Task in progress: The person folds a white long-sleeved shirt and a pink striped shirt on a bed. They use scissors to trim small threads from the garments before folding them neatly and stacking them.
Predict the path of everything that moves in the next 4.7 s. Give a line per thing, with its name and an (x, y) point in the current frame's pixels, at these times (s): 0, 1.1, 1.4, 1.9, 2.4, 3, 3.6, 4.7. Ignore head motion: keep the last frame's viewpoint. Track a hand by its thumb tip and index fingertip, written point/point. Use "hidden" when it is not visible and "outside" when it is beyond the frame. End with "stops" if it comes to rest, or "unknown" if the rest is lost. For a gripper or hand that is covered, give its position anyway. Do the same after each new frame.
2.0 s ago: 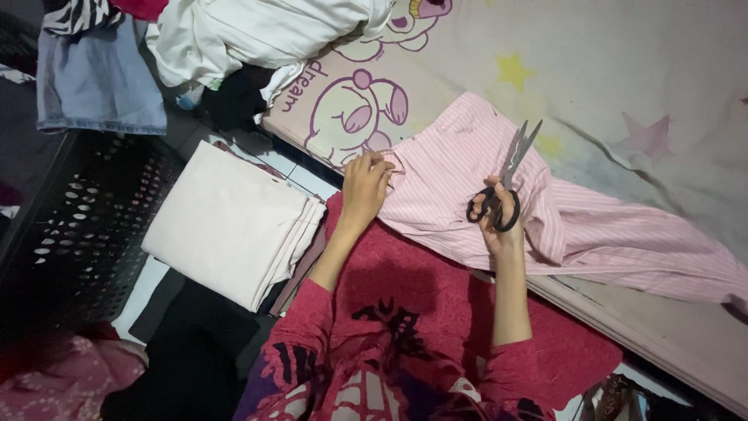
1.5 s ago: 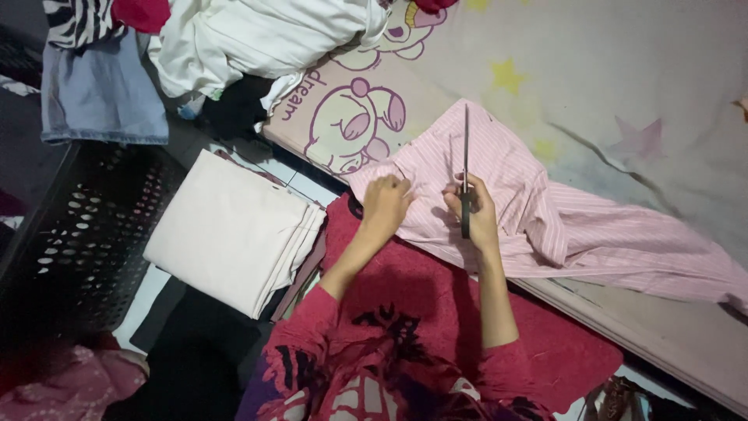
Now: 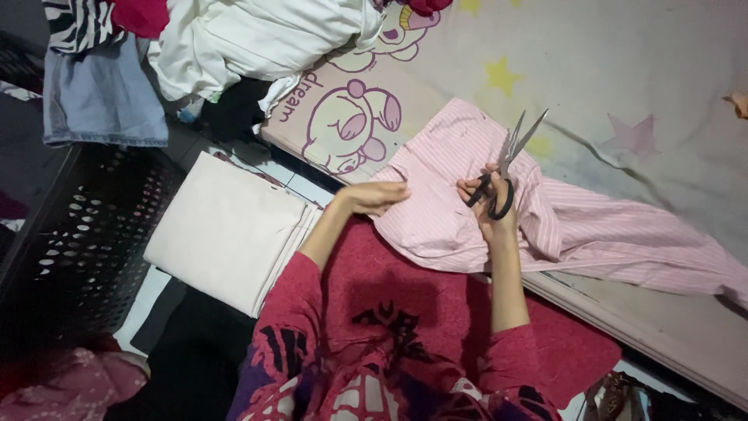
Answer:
black-handled scissors: (503, 167) (449, 214) (417, 247) (413, 239) (407, 224) (475, 217) outside outside
pink striped pants: (529, 216) (526, 212) (526, 212) (526, 212) (526, 212) (526, 212) (559, 225) (554, 203)
left hand: (403, 193)/(409, 189) (360, 207)/(359, 205) (370, 206)/(370, 203) (361, 211)/(361, 211) (361, 211)/(359, 213) (355, 193)/(353, 189) (437, 144)/(420, 137) (520, 169)/(537, 147)
right hand: (495, 173)/(489, 166) (432, 233)/(439, 224) (423, 276)/(421, 246) (429, 266)/(422, 234) (426, 232)/(412, 221) (477, 251)/(488, 216) outside outside

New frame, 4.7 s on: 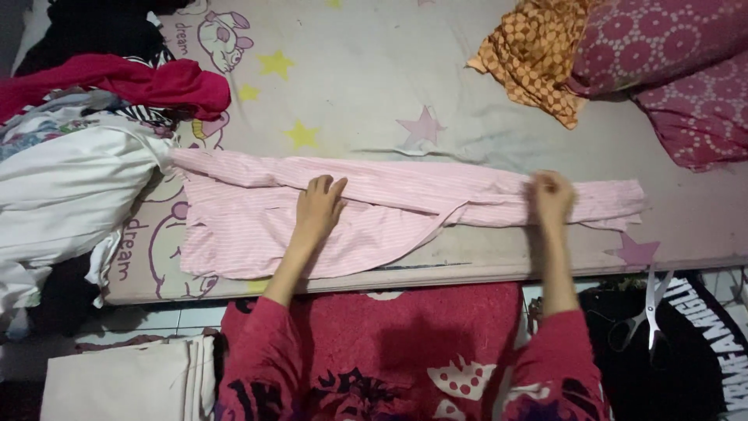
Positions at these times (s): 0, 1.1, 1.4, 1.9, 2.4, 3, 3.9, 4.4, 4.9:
pink striped pants: (397, 208) (378, 190) (374, 195) (390, 212) (381, 216) (387, 183) (387, 180) (387, 181) (403, 185)
left hand: (344, 203)/(345, 181) (291, 270)/(294, 243) (212, 257)/(221, 231) (176, 289)/(198, 266) (89, 217)/(88, 216) (346, 238)/(340, 238) (302, 233)/(312, 225) (275, 223)/(277, 222) (279, 218)/(281, 202)
right hand: (537, 172)/(537, 175) (552, 225)/(560, 189) (543, 206)/(553, 179) (614, 245)/(607, 222) (652, 188)/(657, 195) (593, 187)/(618, 199) (602, 180)/(620, 187) (610, 226)/(613, 228) (711, 201)/(682, 206)

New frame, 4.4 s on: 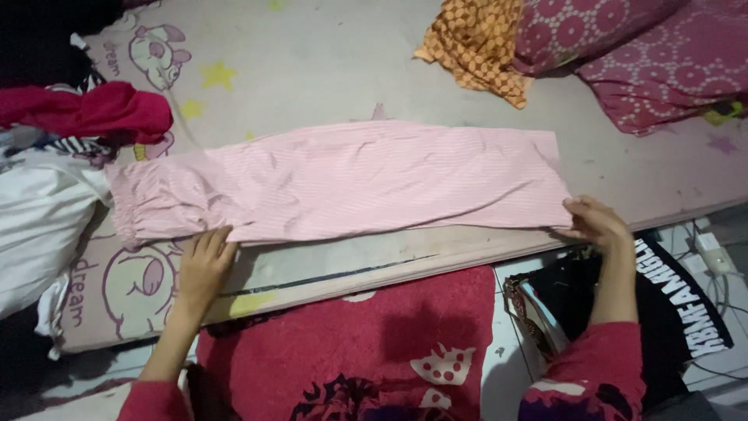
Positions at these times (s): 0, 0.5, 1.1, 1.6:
pink striped pants: (345, 184) (356, 187) (344, 203) (345, 194)
left hand: (230, 244)/(232, 243) (232, 239)/(230, 222) (233, 268)/(243, 271) (223, 247)/(222, 241)
right hand: (563, 200)/(567, 202) (647, 167)/(624, 173) (550, 160)/(569, 165) (589, 142)/(591, 124)

